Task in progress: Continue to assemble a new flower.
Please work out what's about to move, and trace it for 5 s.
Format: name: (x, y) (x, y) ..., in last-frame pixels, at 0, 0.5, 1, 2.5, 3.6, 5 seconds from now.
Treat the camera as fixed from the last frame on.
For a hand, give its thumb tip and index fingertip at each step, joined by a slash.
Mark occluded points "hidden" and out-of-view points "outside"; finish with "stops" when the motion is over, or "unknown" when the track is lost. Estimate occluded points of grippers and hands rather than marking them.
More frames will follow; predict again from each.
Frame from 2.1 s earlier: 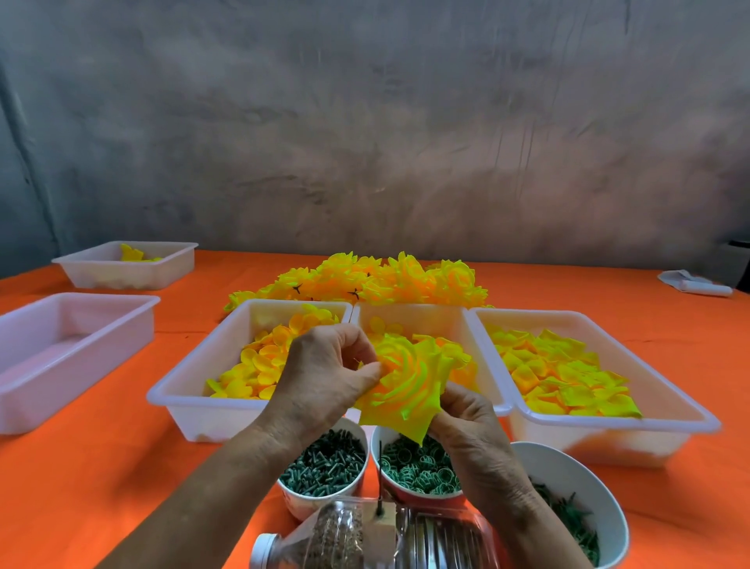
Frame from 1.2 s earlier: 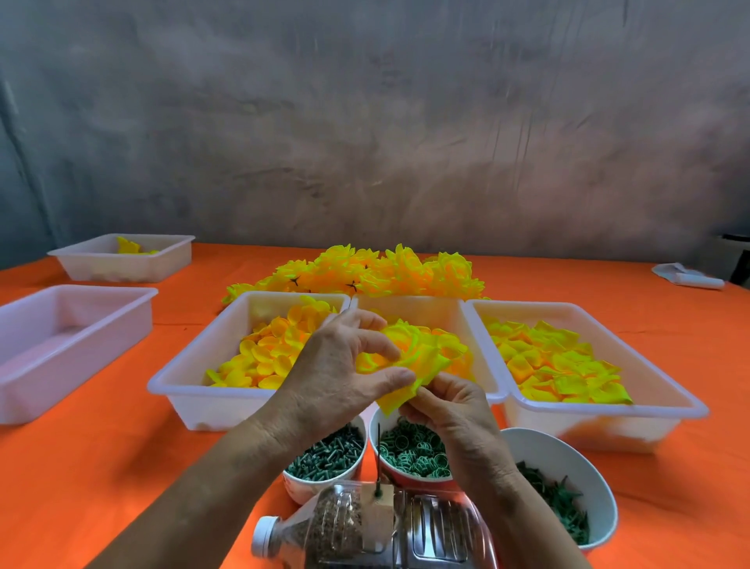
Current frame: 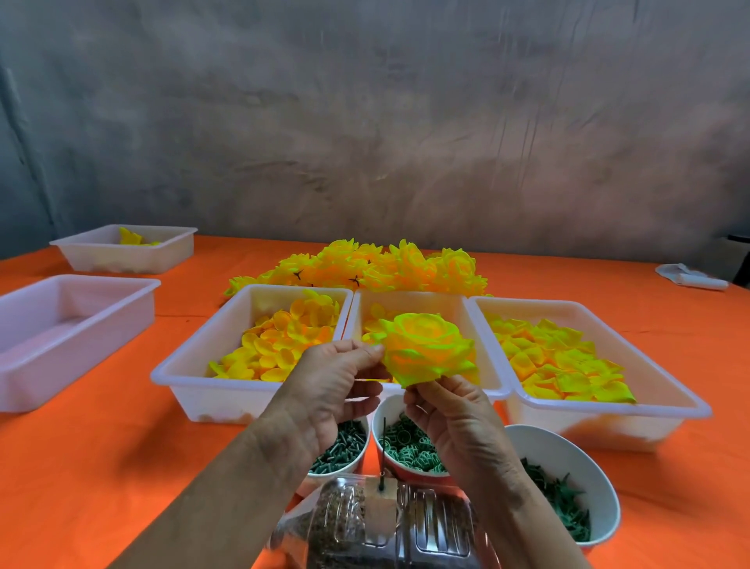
yellow fabric rose: (424, 346) (432, 344) (423, 354) (415, 361) (409, 361) (391, 321)
left hand: (386, 347)/(383, 356) (386, 324)/(373, 334) (395, 360)/(390, 375) (390, 356)/(382, 353) (367, 342)/(372, 344) (357, 301)/(360, 324)
right hand: (413, 381)/(404, 375) (418, 379)/(413, 376) (416, 380)/(408, 373) (405, 382)/(402, 370) (395, 389)/(392, 386) (391, 352)/(391, 354)

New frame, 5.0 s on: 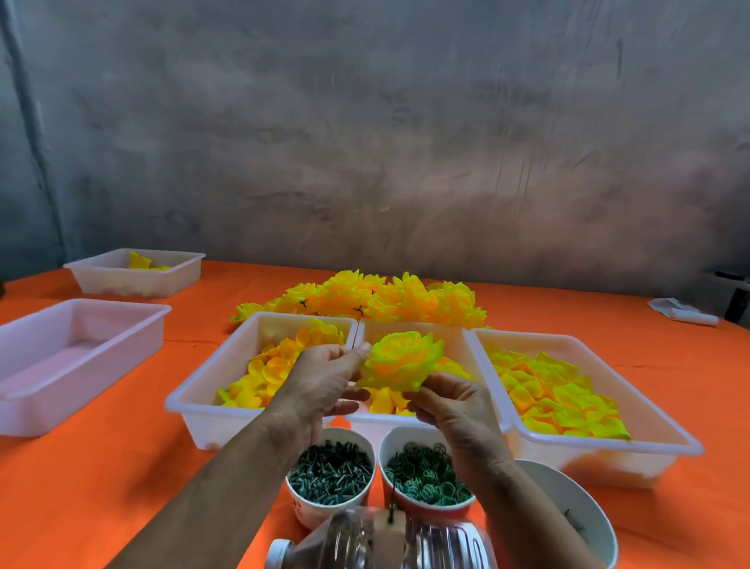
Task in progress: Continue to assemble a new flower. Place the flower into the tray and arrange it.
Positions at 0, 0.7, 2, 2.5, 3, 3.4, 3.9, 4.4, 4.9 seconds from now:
yellow fabric rose: (401, 359) (372, 279) (372, 272) stops
left hand: (368, 339)/(370, 360) (331, 297)/(340, 305) (326, 308)/(336, 313) (315, 314)/(324, 316) (265, 324)/(275, 324) (278, 312)/(285, 323) (306, 327)/(302, 320) (306, 321)/(301, 330) (313, 322)/(299, 332)
right hand: (400, 388)/(399, 390) (370, 300)/(372, 299) (377, 289)/(375, 288) (343, 296)/(343, 296) (311, 364)/(309, 355) (314, 344)/(313, 351) (313, 327)/(314, 334) (313, 331)/(313, 336) (318, 314)/(316, 333)

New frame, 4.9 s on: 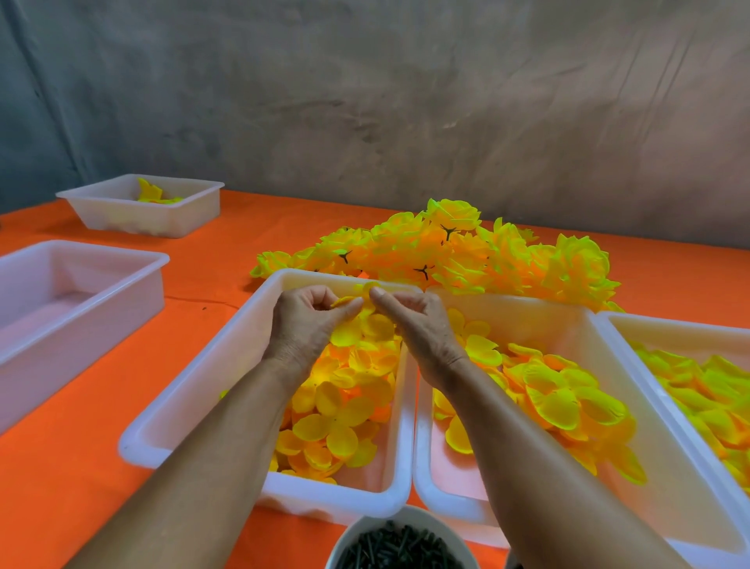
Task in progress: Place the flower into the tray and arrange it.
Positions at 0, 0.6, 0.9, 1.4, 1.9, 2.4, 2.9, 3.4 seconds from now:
small yellow four-petal piece: (361, 312) (364, 315) (364, 315) (381, 294) (377, 301) (375, 293) (365, 279) (370, 294)
left hand: (362, 298)/(340, 316) (357, 296)/(338, 313) (359, 291)/(330, 311) (372, 288)/(360, 312) (359, 295)/(346, 309) (346, 288)/(342, 303) (363, 273)/(358, 291) (370, 299)/(367, 302)
right hand: (371, 288)/(366, 317) (373, 300)/(373, 312) (369, 301)/(384, 317) (392, 282)/(408, 311) (384, 293)/(388, 306) (392, 277)/(393, 301) (388, 283)/(378, 290) (377, 285)/(370, 290)

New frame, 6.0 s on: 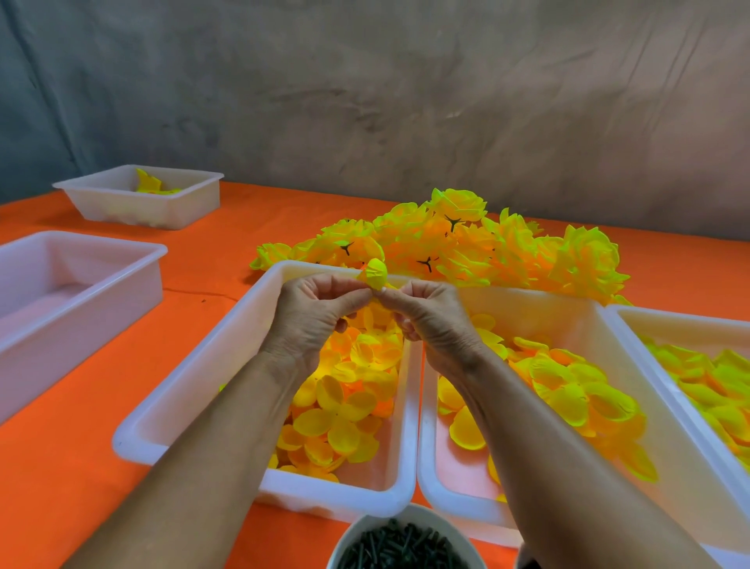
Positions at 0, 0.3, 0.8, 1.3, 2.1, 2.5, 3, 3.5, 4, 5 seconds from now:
small yellow four-petal piece: (374, 277) (373, 280) (354, 273) (354, 284) (306, 254) (338, 262) (397, 276) (371, 374) hidden hidden
small yellow four-petal piece: hidden hidden hidden (372, 300) (373, 284) (362, 346) stops
left hand: (373, 292)/(371, 286) (368, 293)/(370, 296) (350, 284)/(347, 283) (327, 282)/(332, 287) (293, 277)/(289, 262) (324, 266)/(318, 256) (409, 284)/(402, 287) (374, 342)/(343, 375) (363, 357)/(325, 384) (518, 345)/(517, 336)
right hand: (372, 289)/(395, 307) (364, 296)/(380, 314) (371, 291)/(374, 307) (389, 289)/(393, 302) (398, 288)/(393, 287) (383, 289)/(369, 291) (414, 307)/(414, 293) (600, 360)/(598, 350) (593, 385)/(582, 382) (542, 343)/(532, 345)

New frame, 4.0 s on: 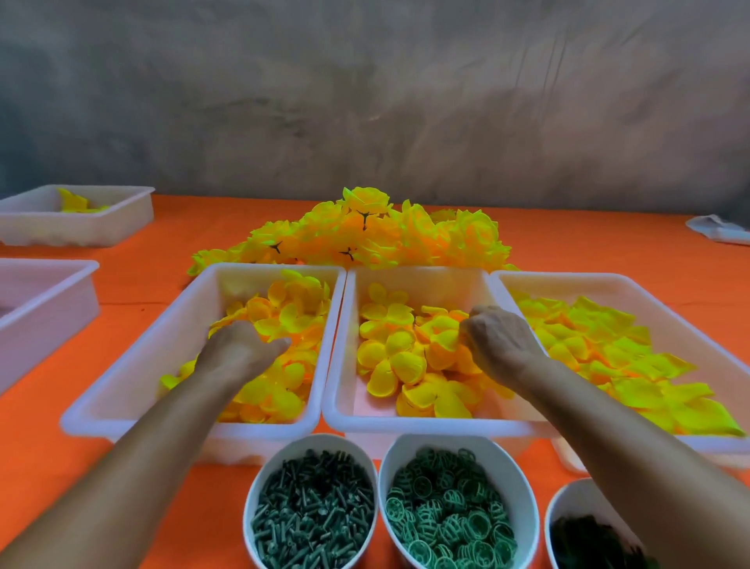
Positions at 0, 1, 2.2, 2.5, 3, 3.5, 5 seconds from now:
medium yellow four-petal piece: hidden (407, 318) (406, 292) (396, 296) (421, 333) (433, 359) (433, 359)
medium yellow four-petal piece: hidden (409, 319) (445, 292) (464, 282) (453, 286) (451, 291) (402, 292)
medium yellow four-petal piece: hidden (410, 312) (444, 286) (463, 278) (454, 281) (453, 287) (456, 300)
left hand: (286, 335)/(254, 360) (409, 307)/(404, 300) (408, 299)/(403, 298) (393, 290)/(389, 289) (427, 335)/(407, 323) (416, 325)/(414, 315) (392, 276)/(386, 286)
right hand: (471, 332)/(466, 333) (422, 303)/(417, 306) (438, 290)/(439, 292) (479, 279)/(480, 279) (470, 277)/(486, 298) (459, 286)/(464, 289) (456, 288)/(458, 292)

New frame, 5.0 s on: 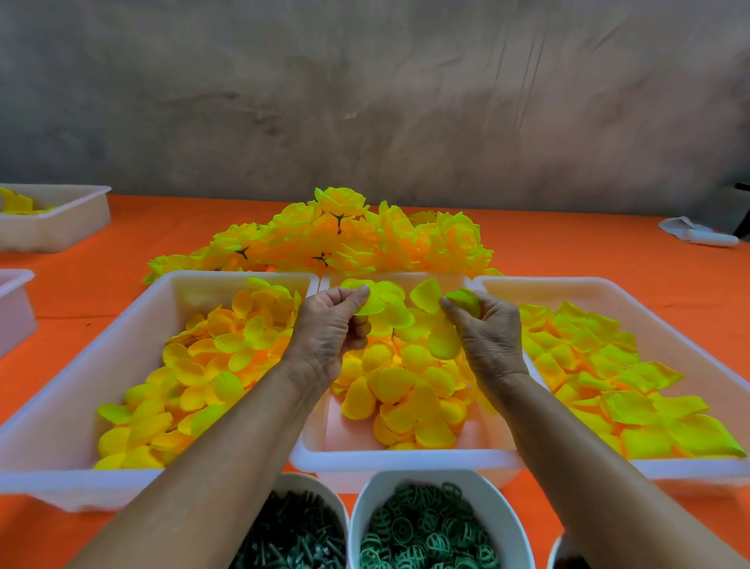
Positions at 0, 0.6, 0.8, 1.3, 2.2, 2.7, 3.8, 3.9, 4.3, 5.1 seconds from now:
medium yellow four-petal piece: (379, 304) (370, 273) (366, 273) (367, 279) (380, 326) hidden hidden hidden hidden hidden
medium yellow four-petal piece: (437, 317) (444, 343) (440, 341) (443, 368) (497, 415) (497, 415) hidden hidden hidden hidden
large yellow pointed petal piece: hidden hidden hidden hidden (700, 428) (671, 427) (568, 329) (563, 333) (585, 330) (576, 330)
left hand: (367, 286)/(360, 298) (361, 285)/(358, 283) (357, 282)/(356, 284) (365, 290)/(360, 287) (376, 337)/(363, 331) (403, 321)/(378, 320) (546, 314)/(542, 307) (544, 318)/(537, 307) (559, 318)/(543, 306) (544, 305)/(542, 313)
right hand: (438, 298)/(439, 303) (435, 326)/(443, 325) (432, 320)/(438, 324) (438, 348)/(439, 351) (456, 409)/(429, 403) (643, 398)/(638, 374) (564, 308)/(548, 308) (554, 319)/(542, 318) (569, 317)/(569, 319) (562, 323)/(546, 317)

